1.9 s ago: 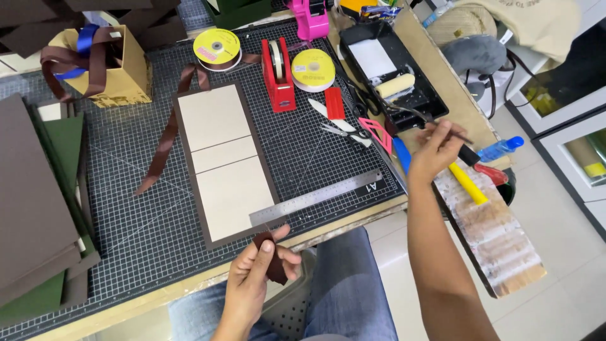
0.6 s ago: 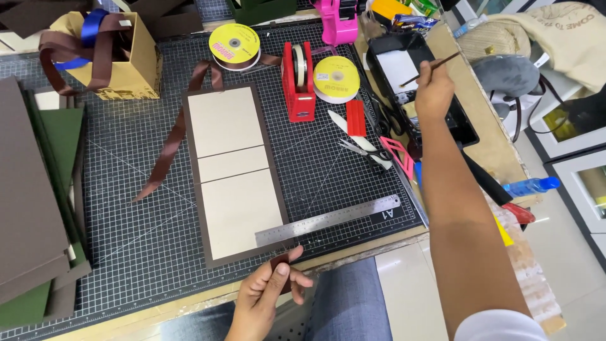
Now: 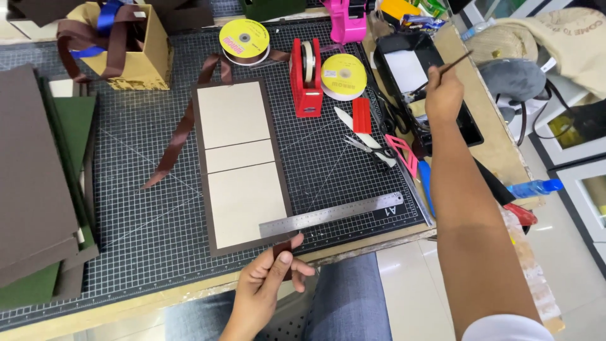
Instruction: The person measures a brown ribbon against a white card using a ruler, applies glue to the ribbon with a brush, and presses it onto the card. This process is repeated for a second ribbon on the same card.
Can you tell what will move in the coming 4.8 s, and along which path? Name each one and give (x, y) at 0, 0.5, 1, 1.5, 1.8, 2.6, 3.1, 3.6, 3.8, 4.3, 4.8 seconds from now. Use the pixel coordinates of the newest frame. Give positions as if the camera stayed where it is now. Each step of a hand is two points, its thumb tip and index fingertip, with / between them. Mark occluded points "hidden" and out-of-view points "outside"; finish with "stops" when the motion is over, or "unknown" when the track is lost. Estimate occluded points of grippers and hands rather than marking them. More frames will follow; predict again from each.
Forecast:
long thin glue brush: (439, 73) (394, 212) (331, 325) (322, 317) (328, 313) (329, 315) (327, 325) (339, 330) (349, 316) (331, 313) (330, 325)
brown satin ribbon: (283, 256) (273, 285) (244, 292) (240, 292) (241, 294) (238, 322) (237, 324) (235, 332) stops
left hand: (287, 259)/(301, 238) (273, 269)/(281, 245) (254, 294)/(254, 268) (248, 299)/(248, 273) (248, 300)/(248, 271) (242, 293)/(250, 271) (242, 293)/(250, 273) (237, 297)/(249, 279) stops
right hand: (434, 67)/(435, 74) (430, 198)/(414, 212) (277, 314)/(275, 303) (274, 306)/(269, 299) (285, 304)/(277, 295) (275, 305)/(275, 302) (276, 316)/(275, 307) (298, 322)/(286, 311) (307, 306)/(298, 297) (288, 305)/(282, 299) (286, 321)/(280, 310)

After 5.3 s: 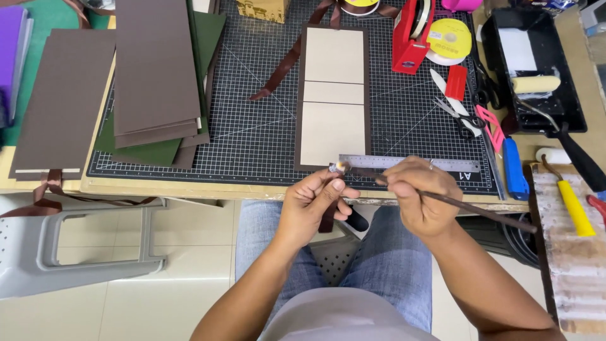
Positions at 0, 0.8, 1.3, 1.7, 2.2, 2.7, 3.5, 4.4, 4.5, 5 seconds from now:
long thin glue brush: (436, 196) (419, 186) (431, 187) (418, 184) (427, 185) (593, 145) (543, 140) stops
brown satin ribbon: (328, 214) (331, 187) (330, 187) (331, 186) (330, 203) (329, 192) (339, 184) (337, 209) (338, 201) (335, 197)
left hand: (340, 181)/(346, 171) (343, 184)/(344, 167) (342, 184)/(342, 165) (343, 183)/(343, 167) (342, 183)/(344, 170) (337, 186)/(335, 159) (346, 191)/(325, 151) (345, 220)/(311, 155) (326, 199)/(286, 150) (306, 176)/(291, 148)
right hand: (397, 181)/(389, 179) (379, 173)/(370, 173) (391, 175)/(382, 175) (380, 170)/(371, 172) (388, 172)/(384, 174) (593, 130)/(576, 131) (509, 142)/(527, 155) (340, 206)/(336, 202) (342, 190)/(346, 191) (333, 180)/(335, 185)

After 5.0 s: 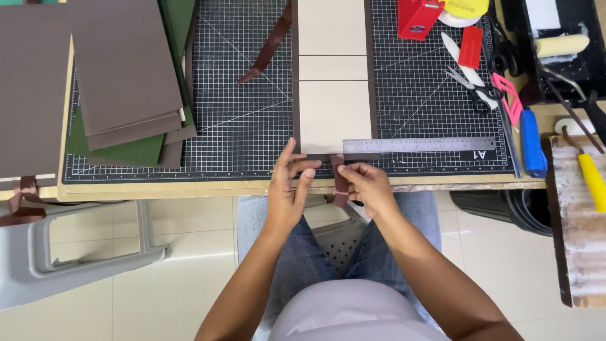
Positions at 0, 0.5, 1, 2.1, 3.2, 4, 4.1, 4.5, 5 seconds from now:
left hand: (311, 171)/(291, 140) (317, 161)/(307, 132) (319, 161)/(309, 133) (334, 163)/(328, 131) (329, 158)/(320, 128) (307, 163)/(293, 133) (305, 163)/(287, 134) (311, 162)/(292, 133) (312, 162)/(293, 132)
right hand: (338, 168)/(340, 174) (339, 164)/(341, 169) (338, 163)/(341, 168) (340, 163)/(342, 169) (351, 198)/(357, 192) (447, 71)/(452, 64) (446, 37)/(453, 34) outside (433, 6)/(437, 5)

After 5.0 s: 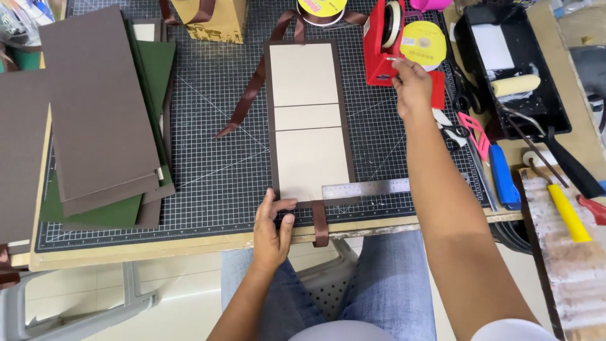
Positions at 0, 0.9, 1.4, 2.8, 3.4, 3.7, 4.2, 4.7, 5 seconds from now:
steel ruler: (390, 187) (396, 187) (396, 169) stops
small piece of tape: (392, 60) (389, 160) (355, 173) (318, 205) (318, 201) (318, 201) (318, 201) hidden hidden
left hand: (289, 217)/(269, 189) (290, 213)/(268, 186) (290, 204)/(263, 171) (308, 211)/(286, 162) (308, 201)/(294, 157) (308, 199)/(299, 155) (310, 200)/(303, 157) (298, 202)/(273, 162) (308, 203)/(273, 162)
right hand: (394, 61)/(398, 60) (384, 191)/(388, 160) (358, 195)/(356, 177) (326, 205)/(326, 200) (327, 199)/(329, 196) (327, 199)/(328, 196) (326, 200)/(328, 197) (331, 200)/(342, 179) (328, 200)/(340, 179)

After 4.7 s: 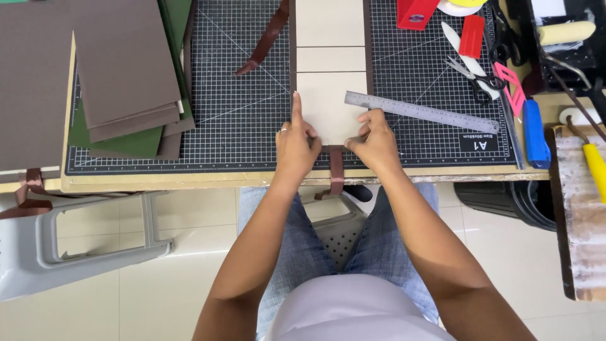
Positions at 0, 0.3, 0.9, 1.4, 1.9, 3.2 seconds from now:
steel ruler: (422, 112) (422, 112) (422, 112) (426, 109) (439, 83) (439, 83)
left hand: (317, 144)/(294, 98) (326, 145)/(294, 98) (311, 141)/(290, 100) (300, 144)/(280, 106) (313, 143)/(282, 110) outside
right hand: (349, 144)/(362, 123) (346, 144)/(361, 123) (339, 146)/(359, 123) (421, 113)/(432, 107) (353, 131)/(374, 106) unknown

